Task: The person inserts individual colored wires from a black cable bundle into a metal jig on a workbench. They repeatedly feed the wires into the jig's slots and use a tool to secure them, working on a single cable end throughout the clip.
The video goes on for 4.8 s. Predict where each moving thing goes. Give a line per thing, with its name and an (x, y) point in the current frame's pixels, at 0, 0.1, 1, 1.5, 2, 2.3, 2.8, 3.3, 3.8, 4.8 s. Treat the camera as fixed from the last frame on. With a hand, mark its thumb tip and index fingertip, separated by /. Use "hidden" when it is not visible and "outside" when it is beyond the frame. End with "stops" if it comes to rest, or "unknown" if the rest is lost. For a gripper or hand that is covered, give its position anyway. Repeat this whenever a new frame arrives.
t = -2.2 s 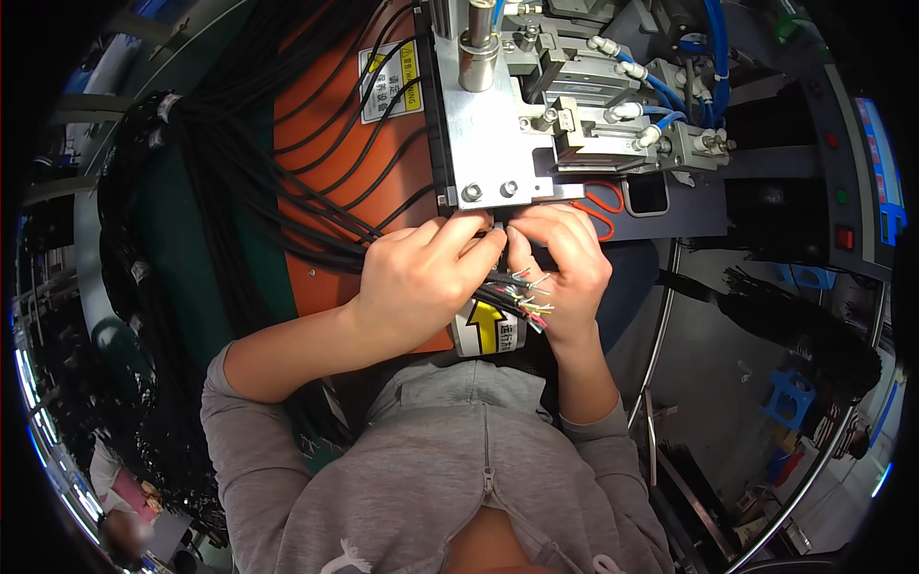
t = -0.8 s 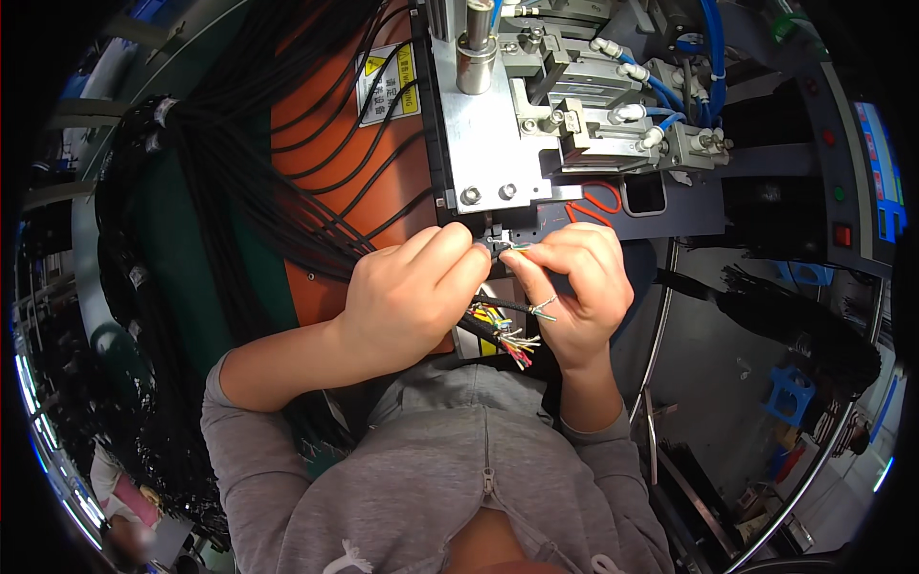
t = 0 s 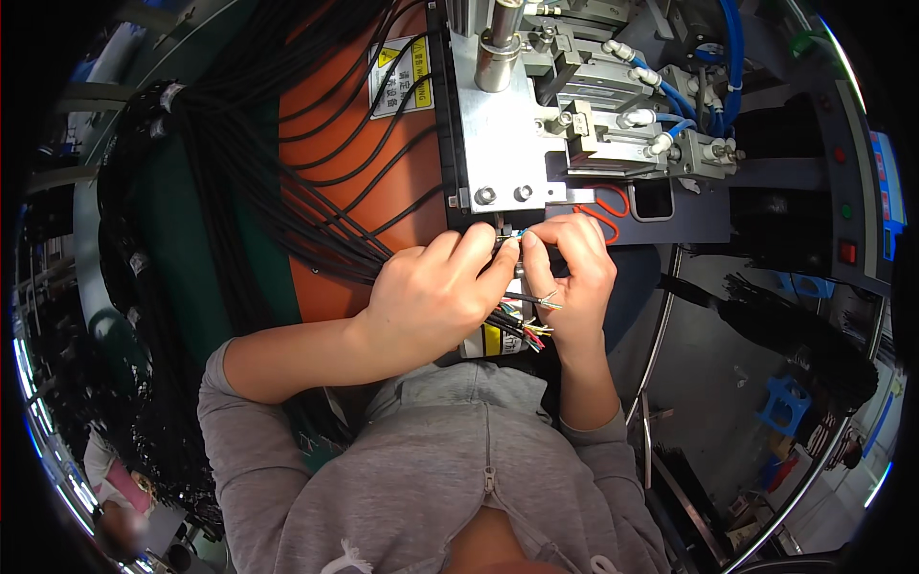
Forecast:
bundle of black cables with colored wire ends: (294, 215) (293, 217) (285, 214) (289, 211) (293, 210) (288, 210) (287, 209) (289, 203) (286, 192) (289, 202)
left hand: (477, 263)/(512, 238) (475, 261)/(512, 238) (494, 266)/(520, 242) (500, 280)/(501, 257) (484, 281)/(513, 259) (477, 267)/(512, 238) (482, 259)/(503, 239) (464, 259)/(475, 243) (503, 279)/(525, 247) (478, 266)/(481, 261)
right hand: (528, 234)/(536, 239) (529, 232)/(533, 238) (537, 276)/(552, 260) (510, 264)/(529, 246) (536, 262)/(541, 257) (529, 233)/(535, 236) (529, 228)/(526, 236) (529, 232)/(536, 228) (524, 270)/(543, 255) (514, 260)/(535, 251)

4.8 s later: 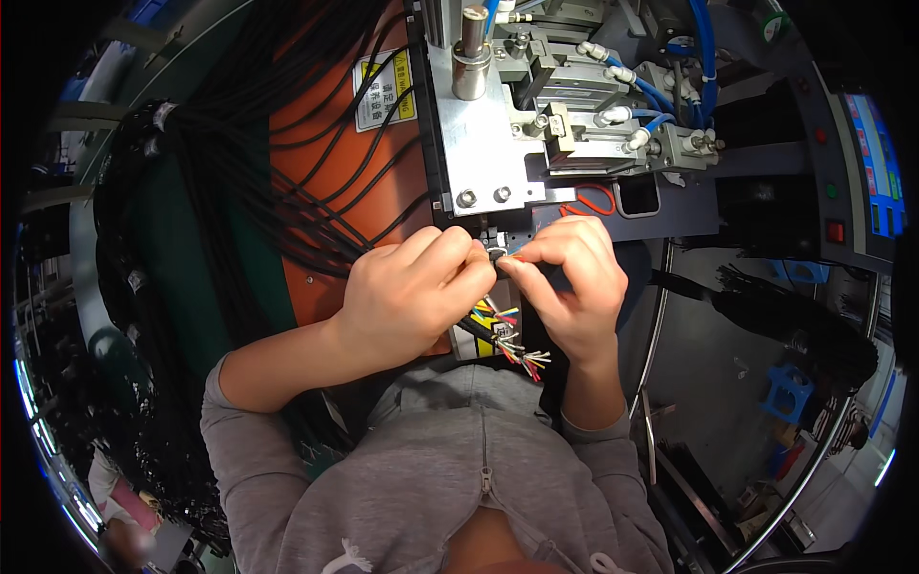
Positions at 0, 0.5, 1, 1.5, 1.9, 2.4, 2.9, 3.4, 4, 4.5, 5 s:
left hand: (467, 269)/(470, 265) (466, 268)/(498, 242) (471, 263)/(497, 241) (442, 267)/(453, 240) (488, 277)/(490, 248) (472, 266)/(471, 257) (470, 268)/(504, 244) (472, 266)/(499, 241) (444, 267)/(454, 243) (485, 280)/(502, 253) (484, 286)/(483, 272)
right hand: (502, 262)/(522, 252) (519, 237)/(523, 237) (516, 232)/(514, 243) (483, 278)/(487, 256) (505, 271)/(533, 252) (502, 250)/(523, 249) (520, 237)/(525, 235) (514, 235)/(517, 242) (501, 303)/(498, 275) (542, 276)/(557, 260) (505, 260)/(527, 249)

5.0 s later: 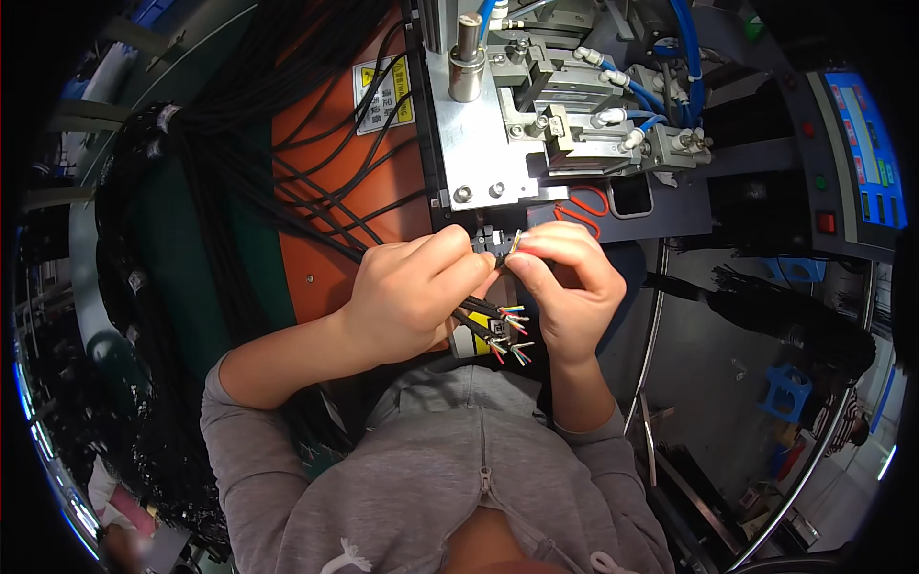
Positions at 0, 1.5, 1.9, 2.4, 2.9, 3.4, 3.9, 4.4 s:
bundle of black cables with colored wire ends: (280, 208) (284, 216) (283, 215) (283, 213) (281, 202) (293, 179) (280, 196) (283, 208)
left hand: (481, 282)/(480, 268) (478, 273)/(507, 250) (467, 264)/(498, 237) (474, 260)/(491, 241) (456, 257)/(476, 237) (462, 269)/(488, 235) (486, 272)/(480, 248) (469, 268)/(473, 254)
right hand: (501, 257)/(522, 245) (522, 241)/(528, 240) (514, 234)/(519, 239) (516, 229)/(518, 232) (505, 223)/(513, 230) (493, 281)/(509, 261) (494, 251)/(516, 239) (503, 255)/(517, 250)

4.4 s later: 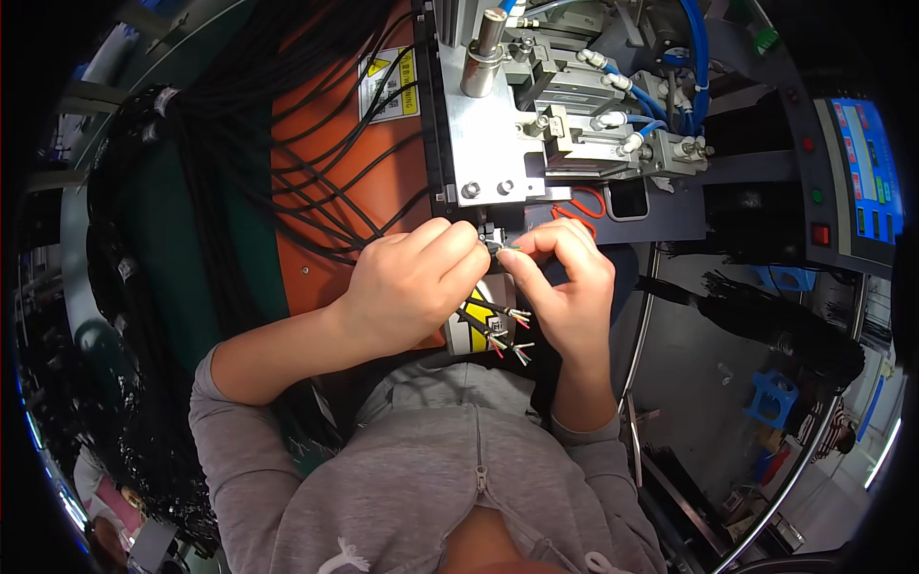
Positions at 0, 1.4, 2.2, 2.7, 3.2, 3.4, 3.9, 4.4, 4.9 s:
left hand: (467, 265)/(473, 251) (472, 265)/(498, 236) (442, 257)/(448, 238) (491, 269)/(489, 253) (470, 267)/(474, 250) (471, 284)/(505, 250) (471, 264)/(499, 237) (470, 257)/(488, 234) (459, 268)/(461, 244)
right hand: (502, 254)/(516, 249) (516, 230)/(519, 237) (504, 279)/(511, 261) (510, 244)/(530, 231) (505, 250)/(517, 243) (522, 251)/(527, 243) (513, 235)/(520, 239) (505, 234)/(511, 220) (505, 306)/(510, 287)

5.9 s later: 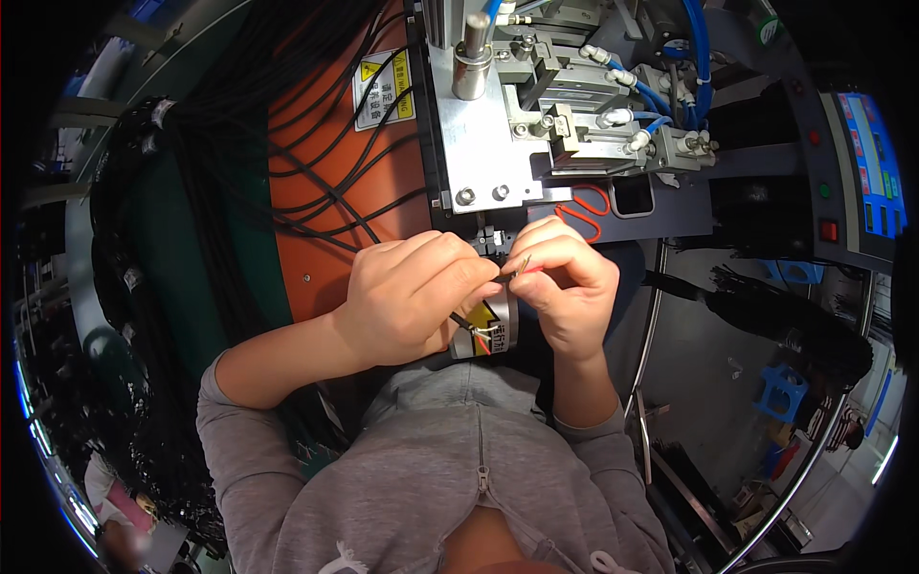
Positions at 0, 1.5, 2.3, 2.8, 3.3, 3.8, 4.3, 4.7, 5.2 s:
bundle of black cables with colored wire ends: (276, 194) (272, 175) (267, 172) (271, 167) (269, 168) (271, 176) (270, 170) (271, 165) (270, 176)
left hand: (492, 288)/(487, 270) (468, 260)/(484, 238) (476, 293)/(487, 270) (478, 275)/(474, 263) (474, 289)/(507, 253) (469, 272)/(481, 248) (471, 268)/(477, 257) (477, 275)/(497, 243) (471, 273)/(498, 242)
right hand: (494, 282)/(511, 258) (510, 234)/(511, 235) (507, 288)/(527, 268) (500, 250)/(520, 241) (522, 248)/(529, 238) (513, 240)/(520, 240) (506, 255)/(524, 251) (521, 246)/(527, 239) (515, 240)/(519, 240)

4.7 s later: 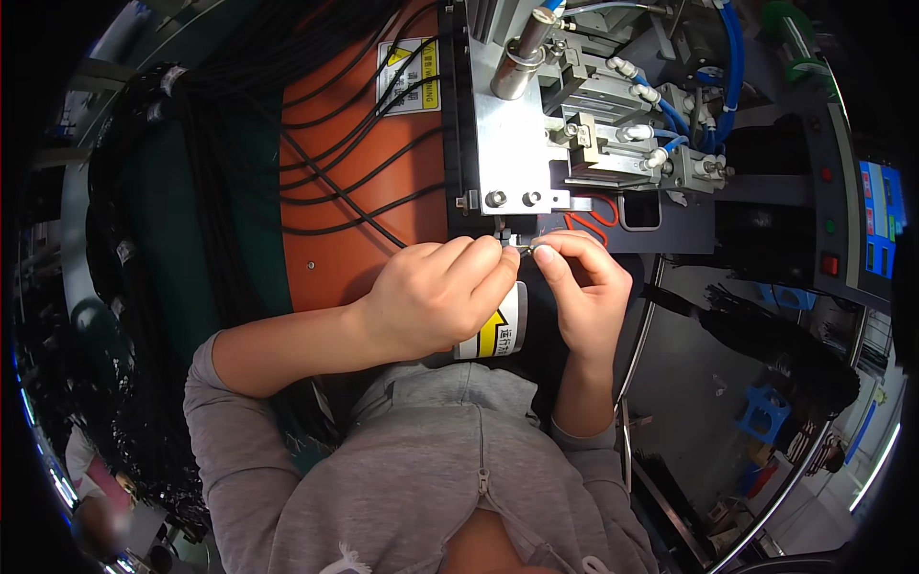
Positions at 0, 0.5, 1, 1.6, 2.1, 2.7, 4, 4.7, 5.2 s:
bundle of black cables with colored wire ends: (284, 143) (282, 155) (281, 153) (218, 101) (207, 127) (168, 189) (292, 182) stops
left hand: (489, 278)/(512, 247) (481, 275)/(511, 245) (486, 260)/(496, 243) (451, 263)/(456, 246) (236, 246)/(215, 191) (156, 171)/(169, 148) (483, 305)/(488, 260) (466, 296)/(468, 282) (477, 285)/(499, 263)
right hand: (533, 252)/(540, 245) (527, 245)/(531, 245) (524, 240)/(526, 243) (520, 227)/(520, 231) (608, 207)/(629, 206) (450, 305)/(449, 257) (494, 289)/(528, 264) (506, 265)/(525, 254) (526, 277)/(538, 270)

